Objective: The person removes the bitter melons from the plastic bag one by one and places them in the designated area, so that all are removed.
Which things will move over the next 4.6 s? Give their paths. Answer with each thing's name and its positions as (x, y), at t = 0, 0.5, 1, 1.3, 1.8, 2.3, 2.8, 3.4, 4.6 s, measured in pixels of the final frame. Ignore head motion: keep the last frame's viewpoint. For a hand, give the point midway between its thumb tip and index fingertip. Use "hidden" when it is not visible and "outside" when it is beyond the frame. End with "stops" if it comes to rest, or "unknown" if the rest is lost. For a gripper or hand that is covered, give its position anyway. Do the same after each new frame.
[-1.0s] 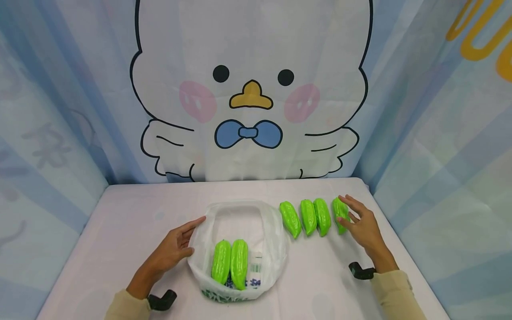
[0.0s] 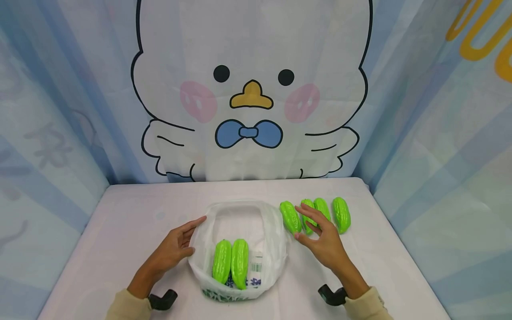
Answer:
green bitter melon: (240, 263) (240, 263) (240, 263) (240, 263) (240, 263) (244, 258) (249, 253) (266, 251) (294, 260)
right hand: (296, 221) (274, 233) (255, 245) (246, 249) (237, 253) (237, 255) (243, 251) (260, 247) (293, 250)

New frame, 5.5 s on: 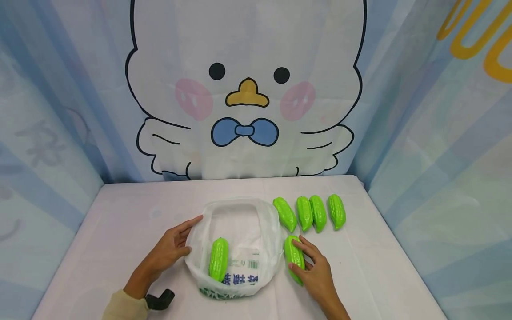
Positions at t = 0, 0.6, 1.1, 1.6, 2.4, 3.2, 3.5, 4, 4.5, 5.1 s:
green bitter melon: (218, 260) (218, 260) (218, 260) (218, 260) (218, 260) (218, 260) (220, 259) (225, 256) (234, 249) (250, 243)
right hand: (290, 250) (294, 247) (284, 242) (262, 240) (231, 245) (216, 253) (215, 254) (221, 247) (231, 239) (248, 235)

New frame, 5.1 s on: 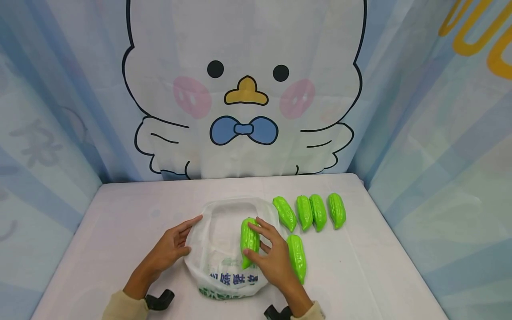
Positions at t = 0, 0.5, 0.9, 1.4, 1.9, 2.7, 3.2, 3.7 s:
green bitter melon: (250, 243) (268, 240) (280, 240) (299, 241) (312, 245) (315, 252) stops
right hand: (247, 235) (266, 232) (278, 233) (296, 234) (310, 236) (312, 243) stops

